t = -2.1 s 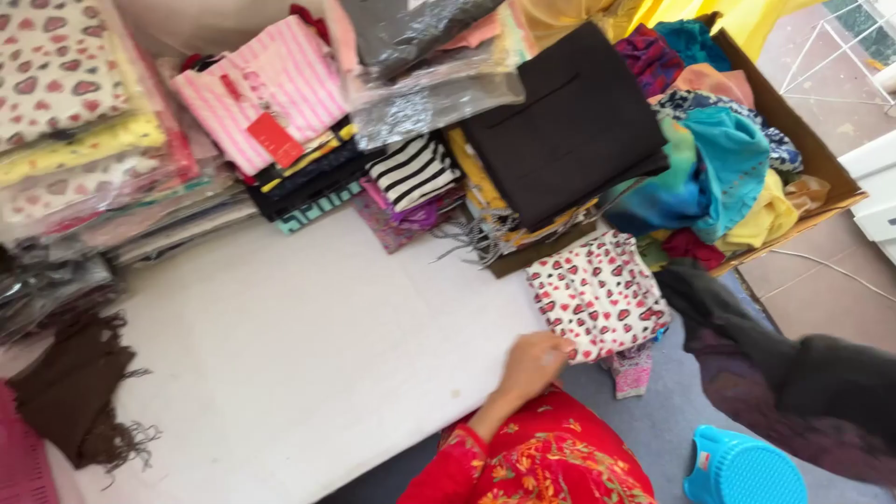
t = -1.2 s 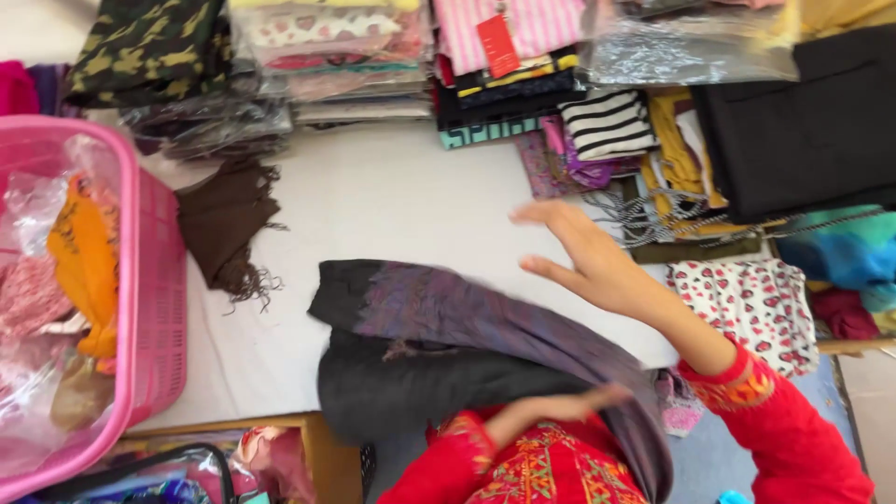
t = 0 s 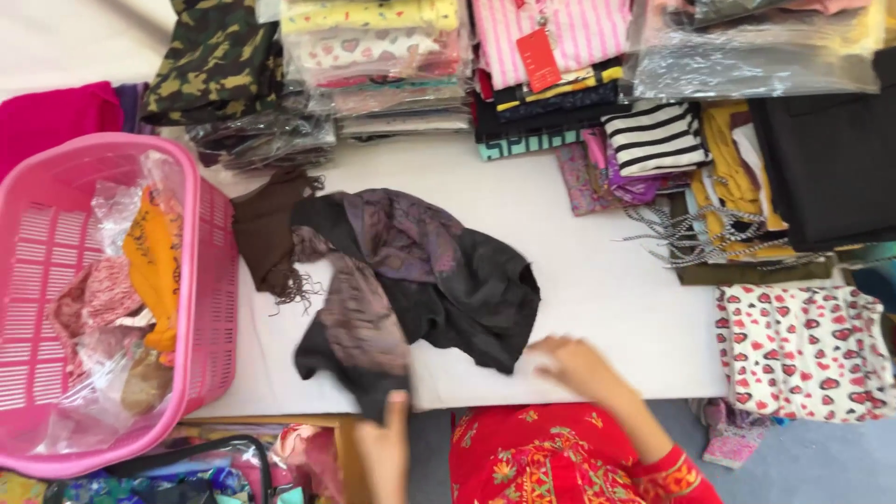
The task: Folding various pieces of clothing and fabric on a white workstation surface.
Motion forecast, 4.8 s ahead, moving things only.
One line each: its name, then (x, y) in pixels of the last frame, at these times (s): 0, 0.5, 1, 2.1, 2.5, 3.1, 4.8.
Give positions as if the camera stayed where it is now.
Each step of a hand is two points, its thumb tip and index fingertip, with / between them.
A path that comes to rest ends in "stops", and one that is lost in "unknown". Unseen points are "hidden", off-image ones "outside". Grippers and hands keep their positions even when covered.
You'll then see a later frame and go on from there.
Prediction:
black scarf with purple-pink paisley pattern: (406, 287) (499, 292) (502, 308) (474, 288) (463, 230) (476, 277) (531, 301)
left hand: (390, 395)/(374, 412) (613, 455)/(612, 448) (511, 410)/(499, 358) (333, 331)/(340, 297) (282, 372)/(259, 369) (534, 401)/(530, 399) outside
right hand: (542, 362)/(535, 338) (585, 385)/(594, 363) (667, 406)/(669, 401) (685, 274)/(669, 274) (884, 273)/(860, 289) (595, 383)/(596, 333) (764, 309)/(754, 286)

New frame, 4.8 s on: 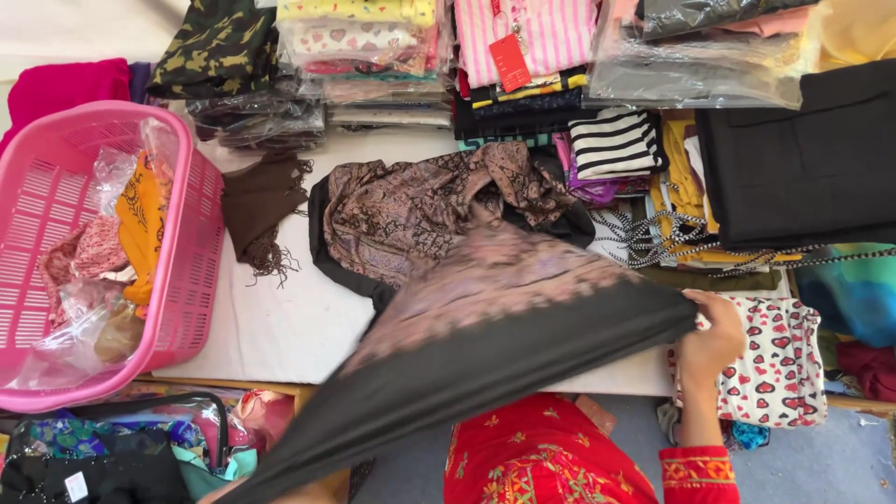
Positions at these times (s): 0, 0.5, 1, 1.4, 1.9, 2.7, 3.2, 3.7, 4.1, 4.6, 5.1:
black scarf with purple-pink paisley pattern: (476, 287) (459, 331) (445, 331) (427, 267) (438, 266) (453, 261) (439, 289) (440, 298) (409, 270) (401, 263) (395, 269)
right hand: (687, 317)/(679, 293) (849, 347)/(834, 332) unknown

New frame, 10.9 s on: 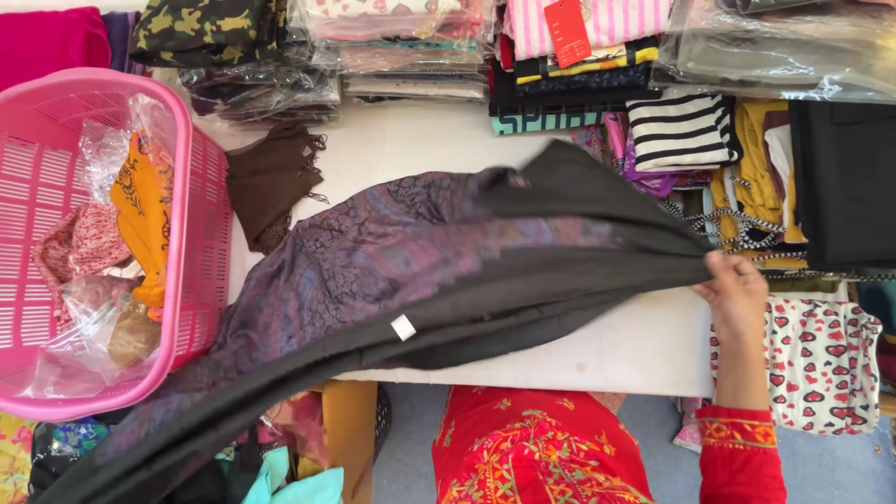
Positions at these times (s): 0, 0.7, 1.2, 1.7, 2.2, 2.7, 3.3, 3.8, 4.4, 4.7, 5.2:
black scarf with purple-pink paisley pattern: (420, 273) (409, 276) (429, 259) (442, 241) (441, 243) (437, 245) (439, 240) (463, 254) (426, 203) (403, 194) (437, 270)
right hand: (733, 257)/(730, 258) (707, 281)/(708, 283) (638, 260)/(661, 252) (561, 272)/(573, 262) (561, 272)/(560, 262) (558, 271)/(561, 266) (603, 240)/(605, 229) (692, 237)/(688, 226) (613, 104)/(606, 115) (675, 144)/(667, 135) (616, 289)/(617, 282)

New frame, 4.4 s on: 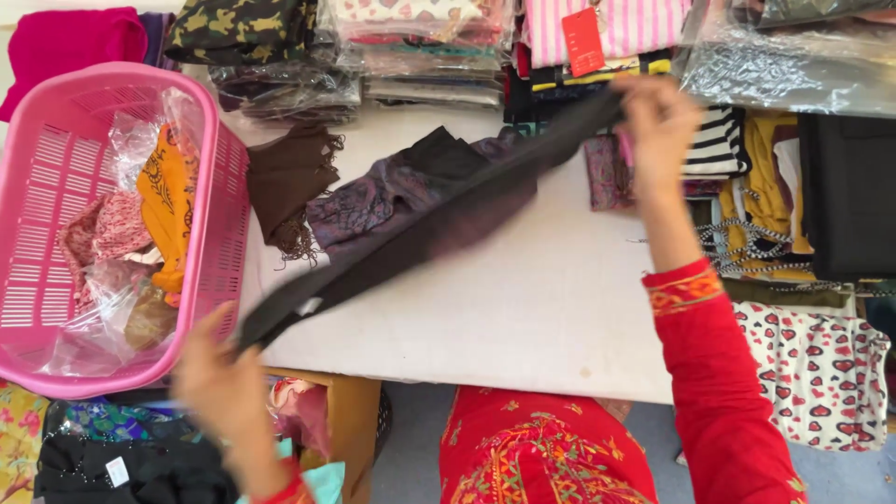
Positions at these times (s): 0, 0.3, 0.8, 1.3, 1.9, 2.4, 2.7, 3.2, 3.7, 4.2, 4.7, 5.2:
black scarf with purple-pink paisley pattern: (434, 203) (412, 193) (444, 270) (445, 267) (455, 289) (451, 285) (456, 285) (458, 283) (455, 264) (461, 276) stops
left hand: (256, 356)/(238, 312) (283, 443)/(282, 406) (381, 472)/(388, 440) (415, 440)/(396, 420) (450, 162)/(424, 159) (453, 165)/(437, 162) (445, 147)/(451, 137) (461, 158)/(460, 132) (450, 110)/(445, 99) (512, 168)/(500, 150) (478, 132)/(478, 129) (472, 156)/(468, 140)
right hand: (623, 109)/(615, 120) (684, 150)/(675, 140) (623, 295)/(625, 288) (630, 334)/(631, 325) (634, 372)/(637, 366) (625, 388)/(620, 373) (628, 380)/(631, 369) (631, 374)/(632, 366) (627, 368)/(629, 358) (629, 363)/(632, 355) (629, 356)/(629, 349) (630, 352)/(630, 344)

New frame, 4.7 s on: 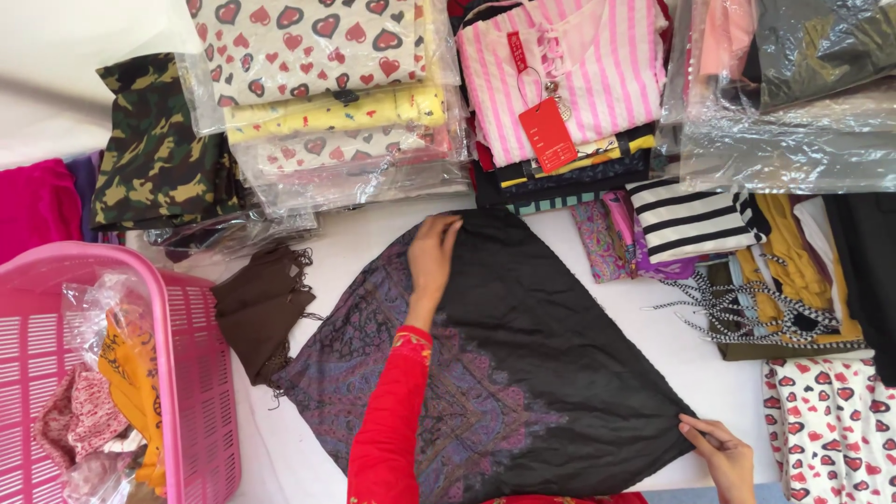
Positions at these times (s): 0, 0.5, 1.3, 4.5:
black scarf with purple-pink paisley pattern: (479, 367) (481, 366) (475, 367) (474, 402)
left hand: (465, 227)/(465, 221) (464, 240)/(456, 222) (486, 257)/(493, 250) outside
right hand: (686, 428)/(683, 417) (686, 425)/(684, 412) (679, 424)/(677, 410) (688, 409)/(674, 394)

